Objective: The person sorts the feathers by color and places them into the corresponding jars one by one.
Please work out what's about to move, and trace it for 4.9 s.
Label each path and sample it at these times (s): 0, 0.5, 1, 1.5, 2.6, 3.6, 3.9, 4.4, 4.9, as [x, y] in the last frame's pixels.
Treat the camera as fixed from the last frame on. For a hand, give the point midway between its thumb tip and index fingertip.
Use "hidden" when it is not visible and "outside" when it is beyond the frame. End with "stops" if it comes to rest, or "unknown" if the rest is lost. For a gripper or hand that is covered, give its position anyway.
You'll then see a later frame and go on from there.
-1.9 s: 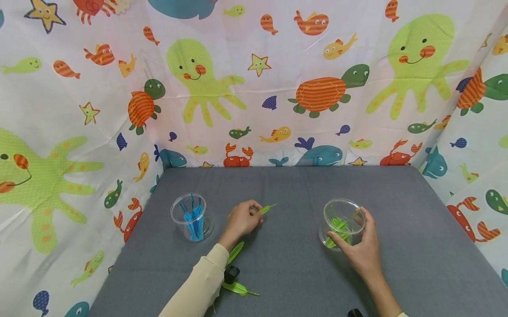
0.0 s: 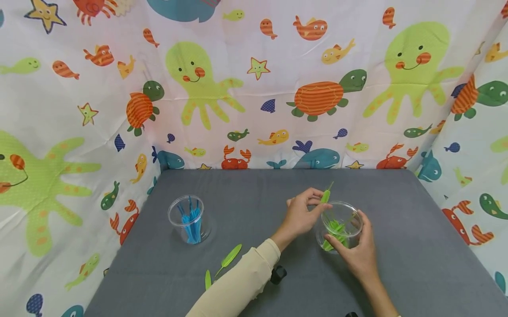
green feather: [325, 196] [330, 203] [334, 205] [344, 228] hidden hidden hidden hidden hidden
left hand: [330, 201] [334, 207] [337, 209] [337, 210] [311, 200] [280, 206] [266, 210] [250, 226] [239, 248]

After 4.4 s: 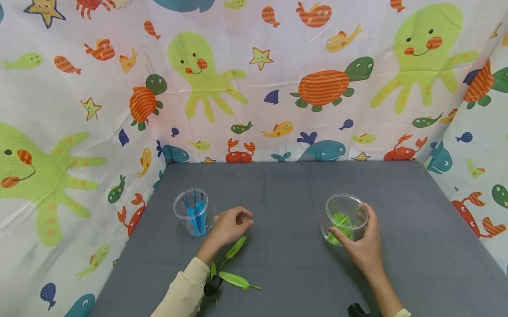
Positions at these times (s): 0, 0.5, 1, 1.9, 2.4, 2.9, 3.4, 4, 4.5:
green feather: [235, 248] [235, 248] [234, 247] [237, 251] [238, 249] [244, 243] [267, 212] [291, 191] [311, 187]
left hand: [255, 218] [244, 240] [244, 249] [241, 246] [243, 247] [246, 244] [270, 217] [295, 195] [315, 192]

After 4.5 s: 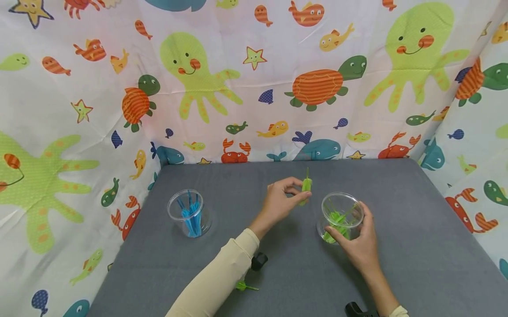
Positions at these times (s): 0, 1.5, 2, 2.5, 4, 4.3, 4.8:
left hand: [311, 191] [339, 201] [336, 199] [333, 197] [262, 234] [251, 245] [237, 273]

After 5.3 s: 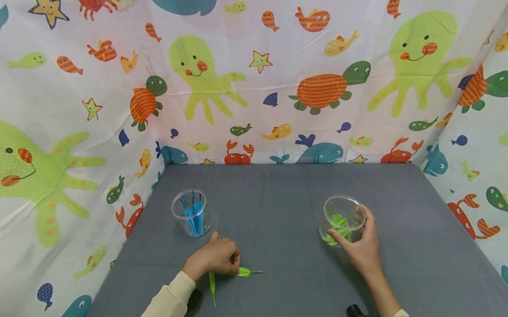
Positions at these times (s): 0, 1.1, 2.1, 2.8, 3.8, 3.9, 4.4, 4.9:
green feather: [241, 272] [256, 247] [274, 202] [290, 189] [322, 184] [324, 185] hidden hidden
clear jar of green feathers: [342, 221] [342, 222] [342, 221] [333, 213] [326, 207] stops
left hand: [239, 268] [257, 249] [277, 203] [292, 190] [323, 185] [325, 187] [325, 192] [310, 186]
right hand: [345, 217] [345, 217] [345, 217] [338, 210] [329, 202] stops

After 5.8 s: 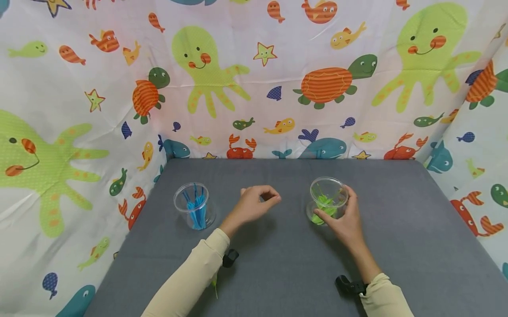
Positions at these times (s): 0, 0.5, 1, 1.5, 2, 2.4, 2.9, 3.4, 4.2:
green feather: [214, 280] [214, 280] [214, 280] [214, 280] [214, 280] [212, 285] [213, 289] [211, 290] [237, 261]
left hand: [282, 199] [260, 228] [239, 242] [227, 252] [222, 261] [220, 266] [219, 265] [211, 267] [230, 247]

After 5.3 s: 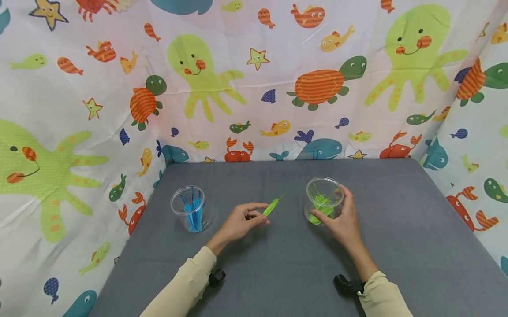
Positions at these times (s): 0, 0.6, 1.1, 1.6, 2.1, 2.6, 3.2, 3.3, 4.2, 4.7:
green feather: [271, 208] [270, 199] [284, 186] [301, 176] [312, 179] hidden hidden hidden hidden hidden
left hand: [270, 212] [279, 206] [293, 194] [308, 183] [319, 185] [322, 185] [312, 182] [309, 183] [272, 185] [241, 188]

